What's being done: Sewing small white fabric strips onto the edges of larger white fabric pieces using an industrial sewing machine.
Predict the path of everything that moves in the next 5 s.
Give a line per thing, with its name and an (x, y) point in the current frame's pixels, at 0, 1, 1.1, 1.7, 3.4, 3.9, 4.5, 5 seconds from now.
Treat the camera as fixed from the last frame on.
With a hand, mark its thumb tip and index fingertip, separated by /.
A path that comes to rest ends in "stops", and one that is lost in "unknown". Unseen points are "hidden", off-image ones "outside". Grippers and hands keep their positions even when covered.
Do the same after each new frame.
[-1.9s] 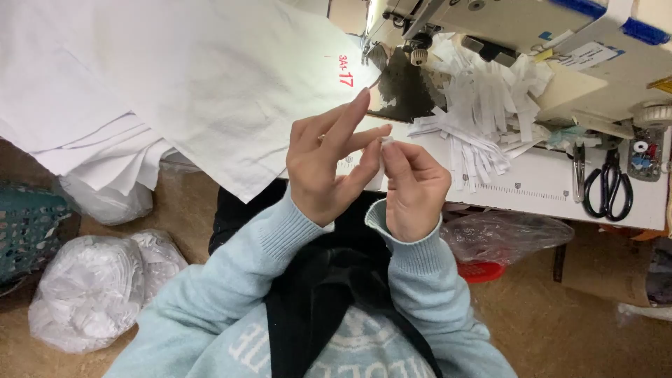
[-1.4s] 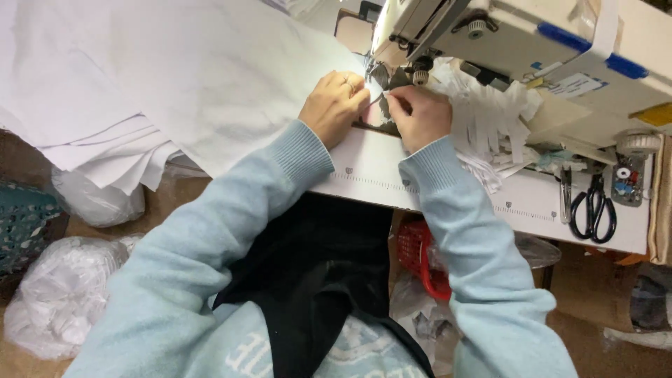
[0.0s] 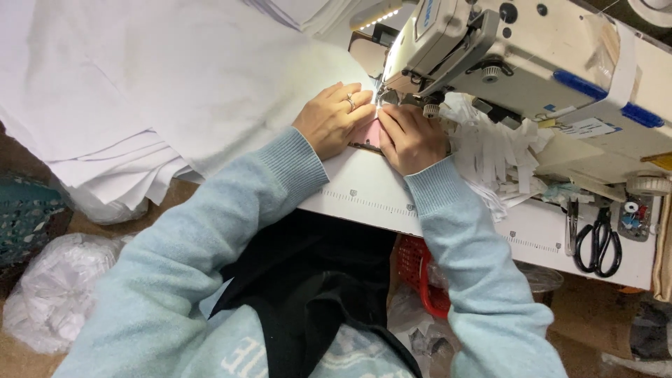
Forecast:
white fabric piece marked 3A1-17: (226, 76) (227, 73) (226, 72) (225, 73) outside outside outside outside
white fabric piece marked 3A1-16: hidden hidden hidden hidden (148, 58) (148, 58) (105, 53) (109, 66)
small white fabric strip: (377, 108) (379, 108) (381, 104) (384, 100) hidden outside stops
right hand: (379, 128)/(379, 112) (396, 118)/(384, 108) (419, 106)/(390, 102) (415, 92)/(414, 118) outside outside (239, 56)/(257, 49) (238, 43)/(245, 44)

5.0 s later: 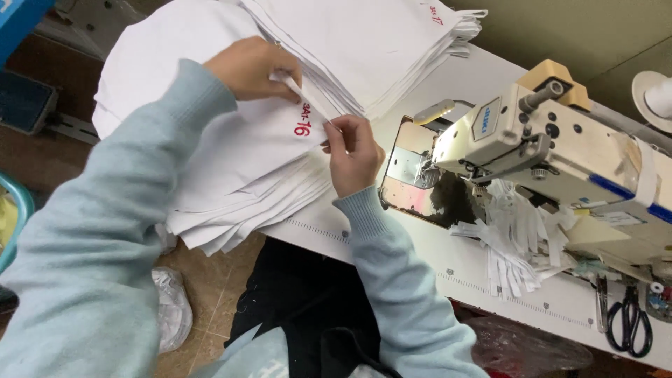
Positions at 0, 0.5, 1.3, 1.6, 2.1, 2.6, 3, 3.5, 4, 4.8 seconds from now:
white fabric piece marked 3A1-16: (226, 136) (288, 162) (313, 171) stops
small white fabric strip: hidden hidden hidden (514, 230) (442, 253) (436, 249) (434, 254) (430, 286) (422, 289) (439, 286)
left hand: (294, 104)/(297, 89) (394, 166)/(395, 167) (414, 217)/(422, 196) (468, 261)/(465, 251) (445, 225)/(422, 218) (425, 223)/(415, 216) (425, 228)/(417, 214) (438, 236)/(429, 230) (445, 266)/(438, 253) (442, 270)/(448, 219)
right hand: (328, 127)/(334, 128) (416, 193)/(423, 194) (511, 235)/(520, 237) (508, 246)/(514, 246) (441, 283)/(438, 273) (438, 280)/(448, 278) (435, 281)/(450, 290) (443, 330)/(451, 341) (431, 297)/(447, 307) (445, 279)/(482, 286)

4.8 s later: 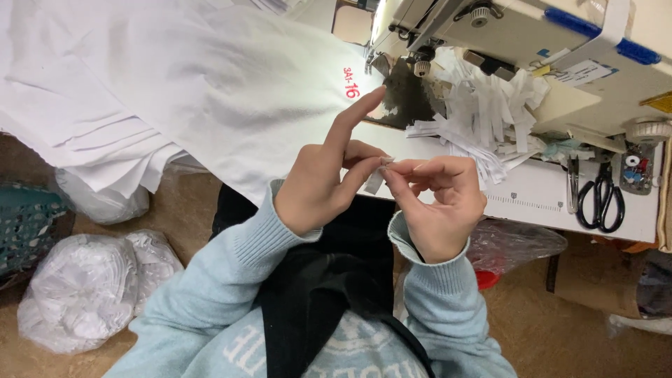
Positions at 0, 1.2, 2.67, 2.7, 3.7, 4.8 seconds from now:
white fabric piece marked 3A1-16: (226, 89) (226, 89) (231, 74) (229, 74) (219, 72) (212, 72)
small white fabric strip: (376, 178) (373, 202) (377, 73) (375, 75) (370, 82) (373, 74)
left hand: (378, 160)/(373, 94) (380, 176)/(373, 99) (358, 93)/(361, 91) (360, 95)/(363, 92) (359, 96)/(368, 85) (355, 86)/(365, 77)
right hand: (385, 171)/(423, 170) (388, 185)/(387, 183) (384, 74)/(384, 73) (381, 75)/(381, 74) (378, 104)/(372, 90) (387, 84)/(376, 78)

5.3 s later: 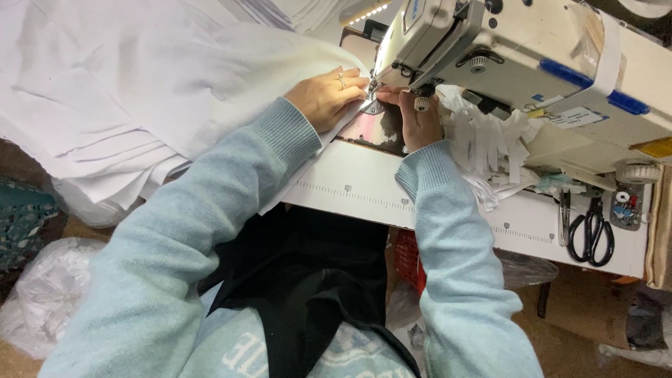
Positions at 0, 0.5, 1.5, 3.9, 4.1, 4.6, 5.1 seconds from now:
white fabric piece marked 3A1-16: (215, 89) (218, 86) (238, 111) outside outside stops
white fabric piece marked 3A1-15: hidden hidden (41, 41) (41, 41) (76, 51) (114, 101) (98, 62)
small white fabric strip: (375, 97) (374, 96) hidden outside outside outside hidden
left hand: (362, 102)/(360, 103) (359, 103)/(356, 109) (211, 66)/(167, 84) outside outside (216, 39)/(237, 30) outside
right hand: (408, 91)/(377, 97) (405, 92)/(376, 105) (286, 178)/(306, 176) (243, 32)/(264, 22) (239, 66)/(257, 56) (230, 56)/(225, 38) (181, 61)/(223, 36)

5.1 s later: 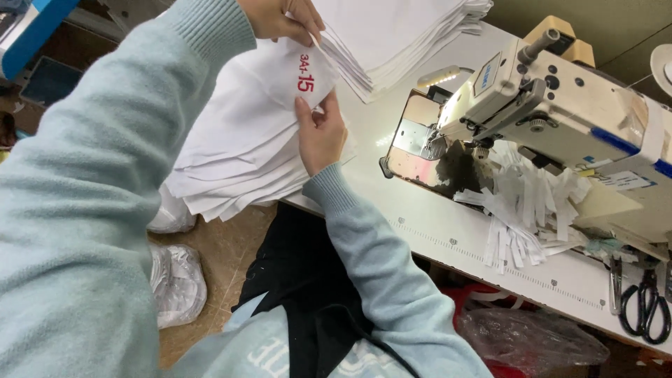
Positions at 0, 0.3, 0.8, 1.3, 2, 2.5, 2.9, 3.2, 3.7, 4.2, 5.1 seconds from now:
white fabric piece marked 3A1-15: (247, 94) (257, 93) (302, 137) (316, 114) (322, 141) stops
small white fabric strip: hidden hidden hidden hidden hidden (527, 214) (589, 230) (558, 257) (474, 237) (419, 216) (414, 219)
pile of white fabric strips: (523, 202) (523, 202) (523, 202) (523, 202) (523, 202) (541, 198) (546, 195) (538, 200) stops
left hand: (313, 43)/(320, 40) (314, 49)/(321, 48) (391, 112)/(384, 101) (415, 127)/(411, 125) (453, 245)/(461, 220) (503, 242)/(499, 203) (533, 220)/(530, 186) (530, 224)/(526, 214) (481, 224)/(482, 220) (423, 202)/(411, 165) (413, 209)/(395, 154)
right hand: (298, 100)/(328, 86) (314, 97)/(321, 91) (397, 146)/(417, 144) (418, 158)/(431, 151) (515, 206)/(518, 206) (527, 208)/(534, 209) (591, 233)/(589, 234) (571, 250)/(573, 250) (469, 253)/(474, 253) (415, 234)/(417, 232) (416, 215)/(429, 215)

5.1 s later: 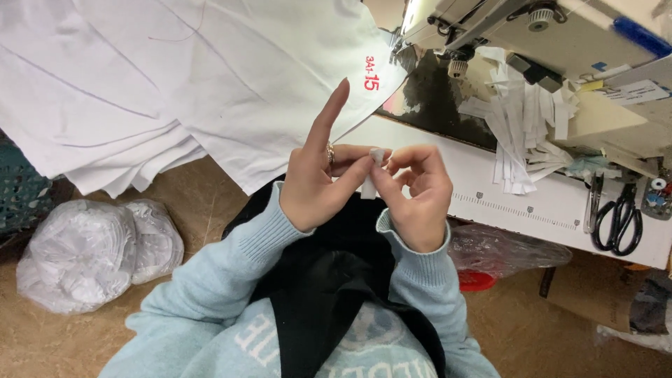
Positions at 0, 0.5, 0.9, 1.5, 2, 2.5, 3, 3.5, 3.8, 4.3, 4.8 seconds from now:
white fabric piece marked 3A1-15: (252, 73) (252, 73) (252, 73) (252, 73) (246, 44) (255, 45) (244, 34) (241, 28) (242, 25) (249, 23) (248, 21)
small white fabric strip: (373, 173) (364, 205) (387, 167) (401, 147) (395, 66) (396, 68) (397, 66) (396, 64) (398, 61) (402, 53) (409, 55)
left hand: (370, 162)/(341, 85) (368, 175)/(346, 87) (383, 155)/(348, 84) (368, 135)/(377, 107) (377, 93)/(385, 82) (377, 91)/(388, 80) (374, 78)/(390, 73) (383, 68)/(389, 70) (371, 78)/(389, 71) (372, 71)/(388, 61) (382, 67)/(386, 68)
right hand: (377, 165)/(393, 163) (384, 179)/(379, 179) (409, 166)/(394, 138) (399, 129)/(399, 127) (405, 69)/(403, 67) (406, 70)/(402, 66) (402, 78)/(401, 67) (403, 76)/(400, 63) (407, 78)/(398, 64) (440, 57)/(407, 50) (441, 51)/(407, 61)

